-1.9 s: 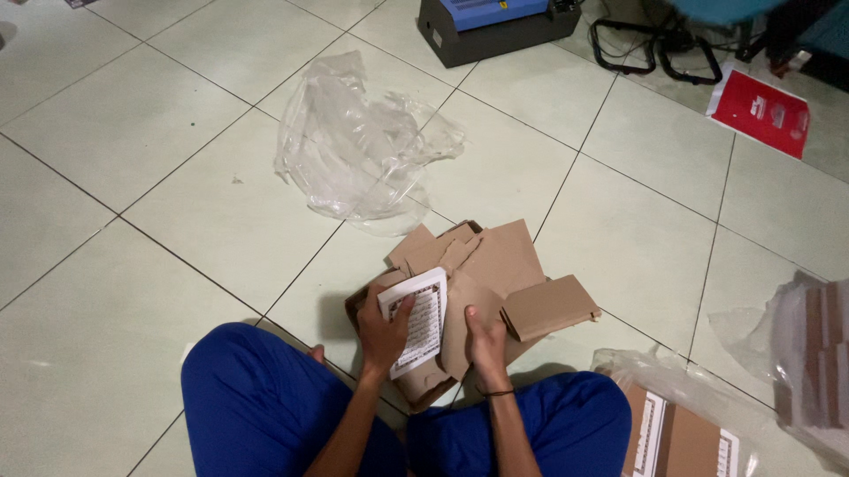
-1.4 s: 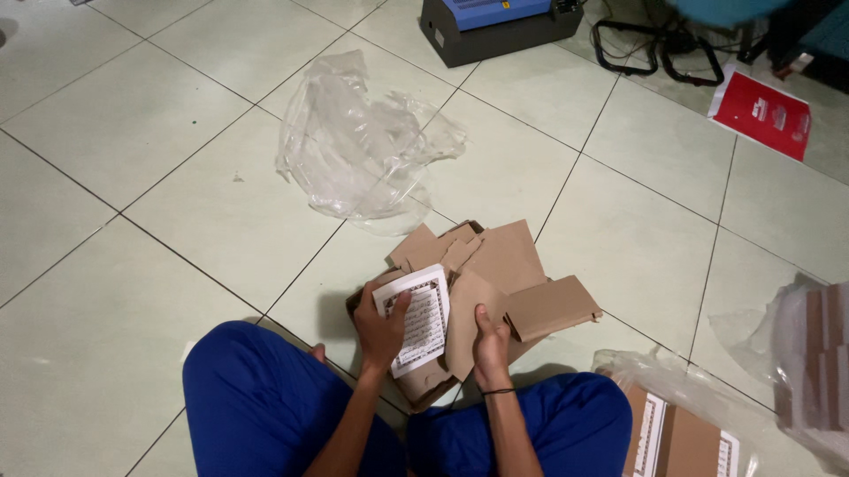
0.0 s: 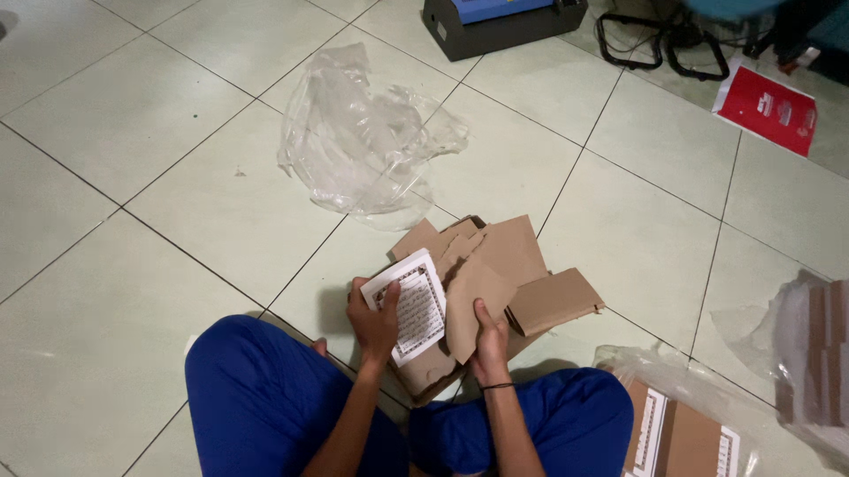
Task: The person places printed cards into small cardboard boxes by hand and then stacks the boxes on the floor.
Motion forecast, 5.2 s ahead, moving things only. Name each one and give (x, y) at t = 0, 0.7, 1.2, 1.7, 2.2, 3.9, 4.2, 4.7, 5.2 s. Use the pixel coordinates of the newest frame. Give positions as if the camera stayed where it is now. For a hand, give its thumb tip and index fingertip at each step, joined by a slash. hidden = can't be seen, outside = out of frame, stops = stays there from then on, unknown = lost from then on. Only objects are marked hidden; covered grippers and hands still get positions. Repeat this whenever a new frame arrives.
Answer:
white printed booklet: (407, 306) (398, 300) (382, 291) (441, 328) (449, 313) outside outside hidden hidden
white printed booklet with brown endpapers: (702, 444) (702, 444) (702, 444) (702, 444) (702, 444) (702, 444) (702, 444) (715, 455) (568, 380)
brown paper sheet: (475, 305) (477, 292) (488, 292) (473, 282) hidden hidden hidden hidden hidden
left hand: (399, 291)/(384, 300) (382, 284)/(370, 295) (357, 277)/(348, 291) (461, 366)/(457, 331) (424, 375)/(440, 320) outside (665, 476)/(681, 473) (572, 417)/(582, 423) (563, 409)/(546, 373)
right hand: (479, 301)/(475, 302) (473, 304)/(472, 316) (491, 305)/(490, 329) (494, 308)/(463, 314) (470, 346)/(460, 314) outside outside (713, 466)/(752, 463) (557, 423)/(620, 371)

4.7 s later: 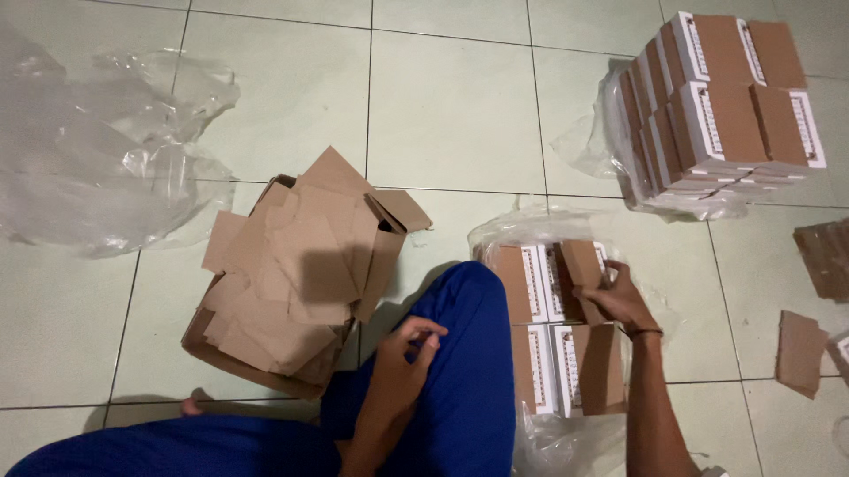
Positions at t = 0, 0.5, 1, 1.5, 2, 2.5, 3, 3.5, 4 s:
white printed booklet with brown endpapers: (584, 277) (427, 303) (299, 324) (290, 313) (270, 321) (279, 324) (270, 330) stops
brown paper sheet: hidden hidden hidden hidden hidden (315, 322) (333, 307) (316, 321) (320, 313)
left hand: (435, 343)/(447, 342) (415, 350)/(397, 316) (294, 316)/(206, 311) (267, 314)/(232, 307) (262, 314)/(272, 322) (251, 326)/(248, 305) (258, 317)/(241, 312) (253, 329)/(224, 309) (254, 328)/(224, 310)
right hand: (576, 297)/(607, 271) (417, 363)/(457, 277) (330, 302)/(316, 302) (307, 327)/(285, 316) (286, 335)/(284, 306) (313, 329)/(303, 287) (340, 284)/(335, 301) (309, 289)/(306, 299) (316, 277)/(319, 286)

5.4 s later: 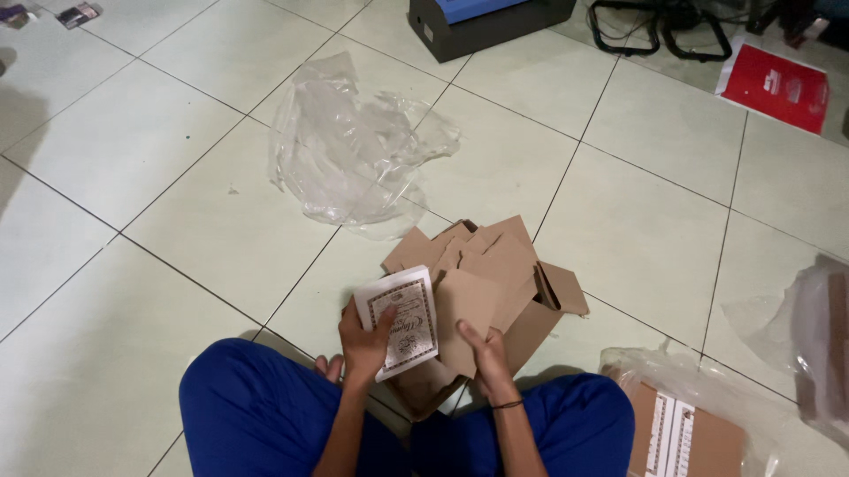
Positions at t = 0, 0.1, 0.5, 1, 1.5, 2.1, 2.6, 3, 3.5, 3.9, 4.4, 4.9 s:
white printed booklet with brown endpapers: (399, 321) (397, 319) (399, 320) (395, 317) (390, 312) (398, 316) (388, 313) (459, 330) (423, 329) (429, 323) (417, 336) (414, 332)
brown paper sheet: (467, 318) (467, 317) (463, 313) (469, 310) (463, 292) (474, 293) (458, 268) stops
brown paper sheet: hidden hidden hidden hidden hidden hidden hidden (473, 330) (436, 328) (446, 320) (468, 345) (469, 338)
left hand: (391, 315)/(382, 306) (391, 315)/(381, 306) (391, 314)/(380, 306) (385, 311)/(375, 305) (379, 312)/(365, 302) (383, 313)/(372, 304) (380, 323)/(362, 311) (440, 361)/(439, 334) (410, 323)/(401, 301) (419, 326)/(403, 300) (424, 326)/(392, 300) (414, 325)/(399, 305)
right hand: (462, 332)/(459, 329) (456, 336)/(455, 332) (465, 328)/(460, 340) (474, 324)/(460, 326) (451, 335)/(457, 335) (473, 325)/(471, 342) (470, 339)/(438, 395) (486, 343)/(477, 325) (446, 340)/(466, 307) (428, 344)/(465, 300) (475, 326)/(472, 344) (478, 319)/(472, 329)

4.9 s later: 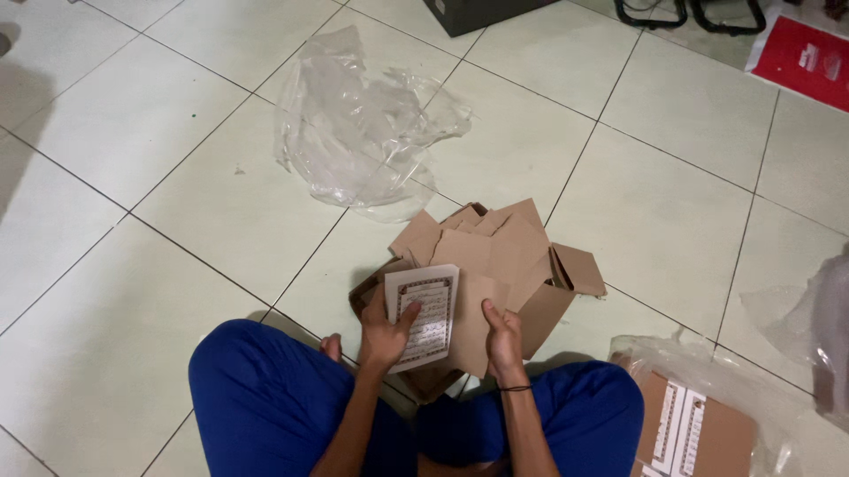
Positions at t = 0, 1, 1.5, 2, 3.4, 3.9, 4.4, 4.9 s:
white printed booklet with brown endpapers: (421, 315) (414, 308) (413, 307) (412, 307) (398, 298) (375, 304) (377, 337) (465, 339)
brown paper sheet: (476, 322) (477, 308) (476, 301) (478, 304) (497, 280) (523, 274) (490, 271) (490, 271)
left hand: (420, 309)/(405, 289) (411, 303)/(394, 289) (408, 301)/(386, 288) (404, 302)/(391, 289) (386, 302)/(367, 288) (358, 313)/(341, 301) (366, 340)/(344, 326) (473, 403)/(453, 362)
right hand: (485, 304)/(479, 314) (476, 305)/(474, 315) (477, 307)/(466, 321) (478, 302)/(469, 317) (482, 302)/(475, 310) (505, 315)/(502, 337) (460, 376)/(469, 349) (430, 442)/(464, 383)

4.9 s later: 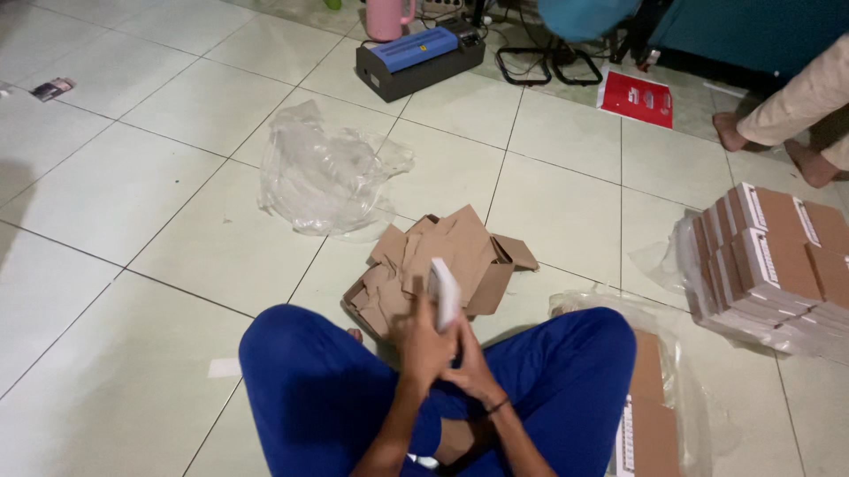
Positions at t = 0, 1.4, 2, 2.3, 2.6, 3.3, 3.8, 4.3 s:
white printed booklet with brown endpapers: (443, 294) outside outside hidden hidden hidden hidden hidden
white printed booklet with brown endpapers: hidden (683, 417) (654, 414) (652, 415) (643, 376) (455, 249) (441, 273) (430, 264)
left hand: (457, 322)/(438, 303) (633, 454)/(641, 457) (564, 347)/(567, 351) (536, 335)/(541, 339) (496, 334)/(500, 334) (442, 249)/(430, 246) (434, 264)/(434, 255) (435, 262)/(427, 253)
right hand: (433, 366)/(448, 323) outside (636, 423)/(672, 430) (642, 418)/(683, 435) (646, 385)/(677, 395) (451, 263)/(490, 236) (477, 298)/(476, 286) (487, 269)/(493, 289)

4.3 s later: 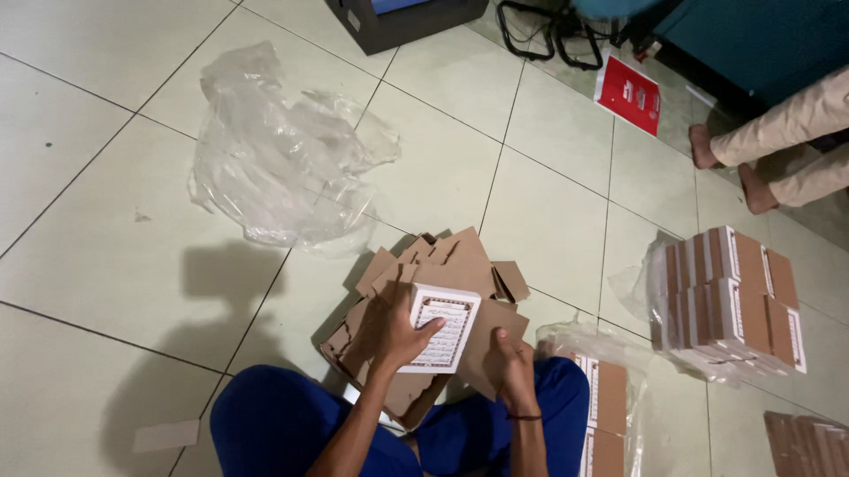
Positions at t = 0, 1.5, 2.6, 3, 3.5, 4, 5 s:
white printed booklet with brown endpapers: (438, 330) (429, 327) (427, 316) (425, 315) (421, 310) (420, 311) (417, 316)
left hand: (443, 327)/(430, 308) (431, 318)/(424, 301) (428, 308)/(416, 297) (425, 308)/(413, 299) (419, 304)/(406, 293) stops
right hand: (500, 336)/(509, 365) (493, 352)/(482, 340) (470, 342)/(486, 339) (472, 341)/(486, 337) (471, 337)/(485, 328) (492, 341)/(497, 329) (489, 324)/(487, 325)

